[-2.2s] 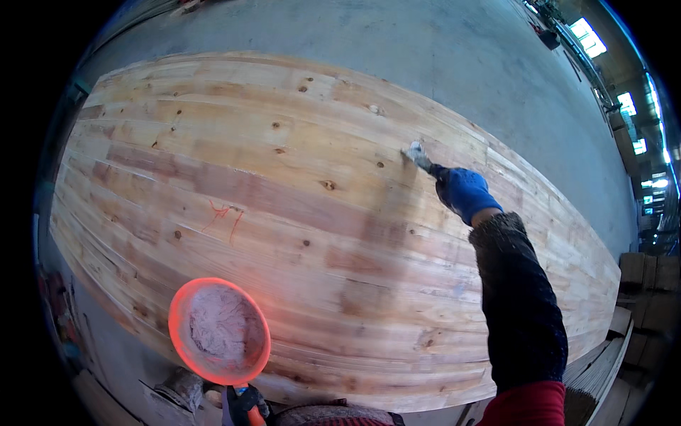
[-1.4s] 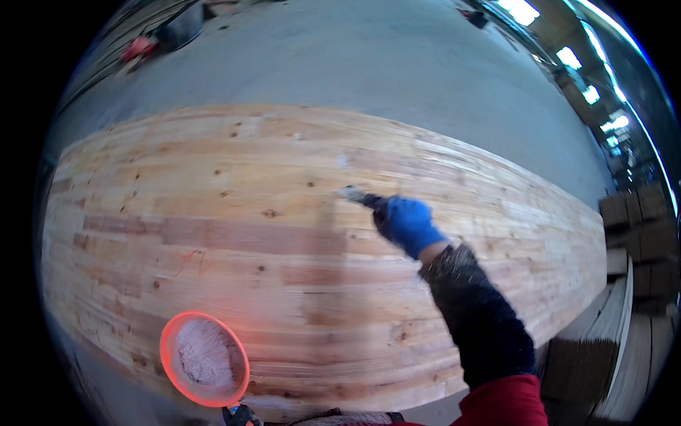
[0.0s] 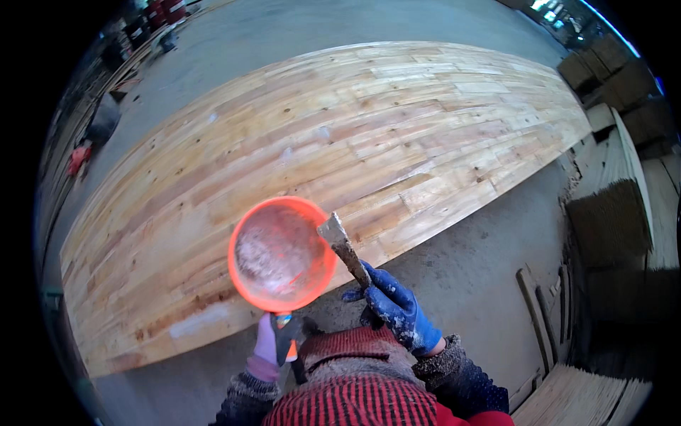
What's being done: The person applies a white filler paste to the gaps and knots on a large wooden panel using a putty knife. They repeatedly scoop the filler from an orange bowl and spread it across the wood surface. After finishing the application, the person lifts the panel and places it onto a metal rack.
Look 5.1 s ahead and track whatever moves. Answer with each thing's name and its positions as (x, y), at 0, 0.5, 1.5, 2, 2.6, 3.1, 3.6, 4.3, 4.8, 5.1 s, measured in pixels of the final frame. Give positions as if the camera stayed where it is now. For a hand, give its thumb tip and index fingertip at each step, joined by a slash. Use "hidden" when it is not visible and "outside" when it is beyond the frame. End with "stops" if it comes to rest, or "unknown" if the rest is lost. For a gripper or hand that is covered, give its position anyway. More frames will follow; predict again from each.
orange handled bowl of filler: (282, 253) (437, 227) (423, 141) (362, 195) (365, 189) (364, 192) stops
putty knife: (346, 251) (465, 227) (474, 97) (429, 52) (424, 49) (416, 50) (422, 53) (419, 51) (418, 50) (413, 49)
left hand: (297, 321)/(291, 312) (446, 286)/(438, 272) (463, 177)/(456, 180) (411, 215)/(415, 216) (419, 203)/(421, 207) stops
right hand: (372, 292)/(362, 267) (485, 244)/(465, 235) (493, 103)/(477, 105) (437, 55)/(432, 55) (430, 47)/(430, 50) (426, 51)/(427, 53) (431, 53)/(432, 55) (427, 50)/(432, 52) (429, 50)/(430, 51) (419, 47)/(420, 50)

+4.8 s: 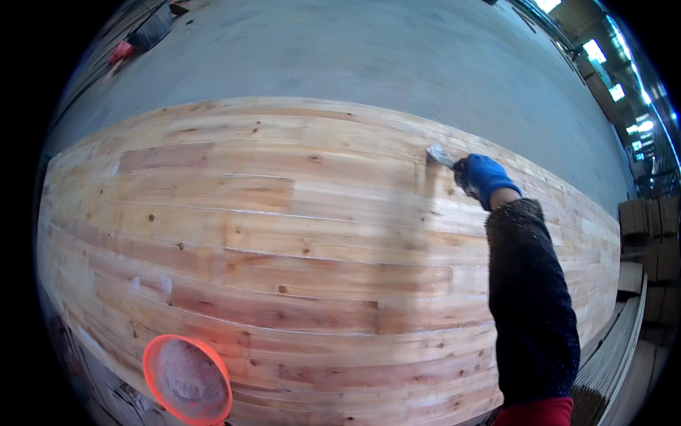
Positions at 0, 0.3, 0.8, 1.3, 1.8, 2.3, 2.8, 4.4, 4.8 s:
orange handled bowl of filler: (187, 380) (189, 379) (192, 378) (197, 376) (195, 377) (196, 379) stops
putty knife: (446, 161) (429, 159) (352, 125) (366, 130) (369, 125) (378, 123) (395, 129) (355, 115) (391, 160)
left hand: (225, 424)/outside (230, 425)/outside outside (235, 425)/outside outside outside outside outside (232, 424)/outside
right hand: (464, 172)/(467, 174) (443, 162)/(444, 166) (364, 140)/(368, 140) (377, 137)/(383, 140) (377, 125)/(384, 129) (390, 129)/(387, 122) (412, 132)/(407, 125) (370, 122)/(378, 129) (416, 178)/(413, 174)

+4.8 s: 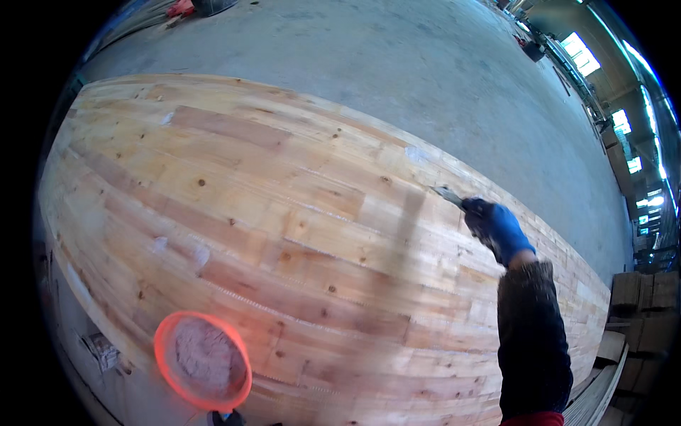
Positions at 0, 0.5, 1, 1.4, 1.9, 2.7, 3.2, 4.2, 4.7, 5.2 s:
orange handled bowl of filler: (202, 360) (191, 398) (194, 391) (191, 378) (191, 376) (183, 392) outside outside outside (115, 421)
putty knife: (452, 198) (462, 352) (399, 261) (391, 192) (398, 192) (420, 270) (425, 396) outside outside (104, 380)
left hand: (226, 410)/(240, 415) outside outside/(226, 425) outside/(226, 422) (223, 424)/outside outside outside outside outside outside
right hand: (469, 217)/(466, 214) (462, 381)/(470, 358) (409, 291)/(413, 266) (394, 218)/(397, 204) (414, 211)/(412, 204) (442, 296)/(435, 279) (429, 419)/(432, 402) outside outside (121, 406)/(114, 389)

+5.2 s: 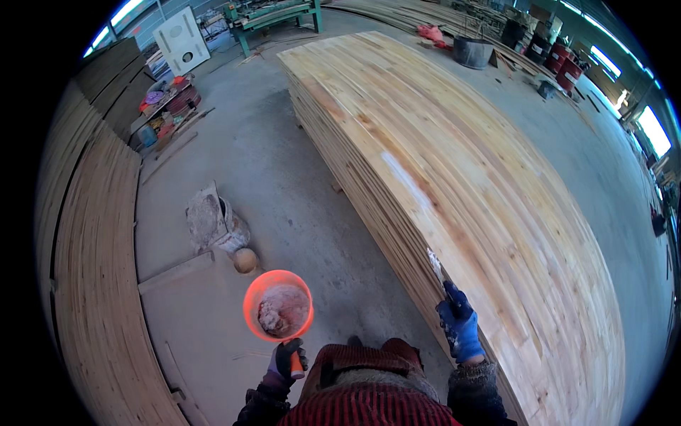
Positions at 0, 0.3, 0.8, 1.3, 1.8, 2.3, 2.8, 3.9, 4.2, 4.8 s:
orange handled bowl of filler: (278, 306) (254, 237) (225, 158) (279, 67) (311, 59) (309, 61) (310, 62) (325, 66) (319, 65) (312, 63)
putty knife: (439, 274) (405, 194) (342, 97) (345, 88) (368, 85) (365, 86) (375, 83) (322, 56) (344, 68) (373, 108)
left hand: (296, 342)/(301, 346) (264, 266)/(270, 271) (233, 176)/(237, 180) (271, 80)/(272, 83) (294, 66)/(296, 70) (292, 67)/(294, 71) (294, 67)/(295, 72) (300, 71)/(304, 73) (298, 71)/(298, 74) (295, 70)/(296, 74)
right hand: (441, 306)/(447, 288) (408, 218)/(412, 202) (346, 108)/(350, 101) (339, 96)/(347, 91) (356, 90)/(367, 89) (359, 88)/(367, 88) (371, 84)/(374, 88) (318, 57)/(318, 60) (334, 68)/(339, 74) (360, 112)/(370, 112)

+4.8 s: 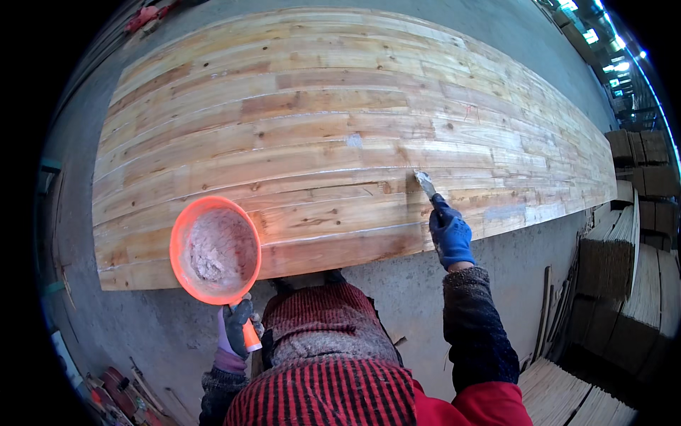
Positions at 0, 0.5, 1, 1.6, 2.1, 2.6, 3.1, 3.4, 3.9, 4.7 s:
putty knife: (429, 190) (426, 192) (432, 185) (374, 213) (367, 205) (369, 201) (371, 205) (381, 198) (368, 208) (343, 212)
right hand: (434, 214)/(437, 198) (437, 207)/(439, 208) (443, 201)/(443, 200) (387, 230)/(390, 227) (380, 228)/(383, 227) (377, 220)/(377, 212) (387, 225)/(391, 221) (404, 215)/(407, 212) (382, 220)/(388, 220) (351, 231)/(356, 228)

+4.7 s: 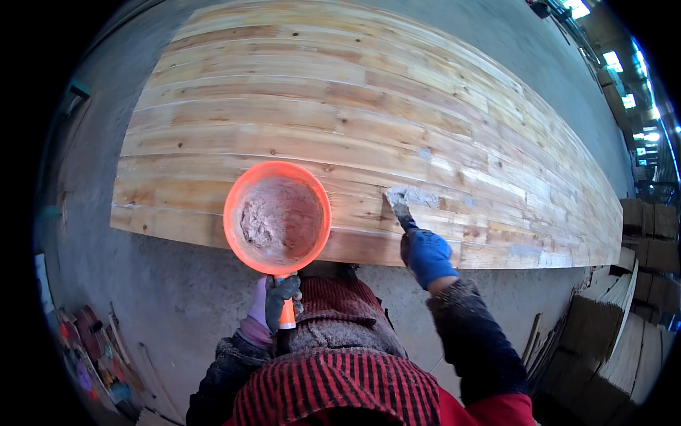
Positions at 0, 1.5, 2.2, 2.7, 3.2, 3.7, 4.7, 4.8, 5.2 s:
orange handled bowl of filler: (277, 217) (240, 220) (241, 219) (240, 219) (241, 219) (238, 218) (179, 298) (165, 291) (124, 256)
putty knife: (402, 213) (392, 211) (406, 205) (421, 205) (450, 207) (458, 201) (325, 168) (289, 174) (242, 149)
left hand: (294, 281)/(294, 279) (268, 278)/(268, 274) (266, 275)/(267, 271) (266, 274)/(267, 270) (266, 275)/(267, 270) (265, 274)/(265, 270) (209, 321)/(213, 319) (193, 315)/(198, 314) (140, 281)/(145, 282)
right hand: (407, 232)/(409, 231) (398, 230)/(396, 215) (419, 226)/(425, 225) (431, 219)/(437, 220) (460, 218)/(463, 218) (469, 218)/(470, 216) (348, 195)/(339, 171) (312, 199)/(303, 176) (250, 177)/(252, 157)

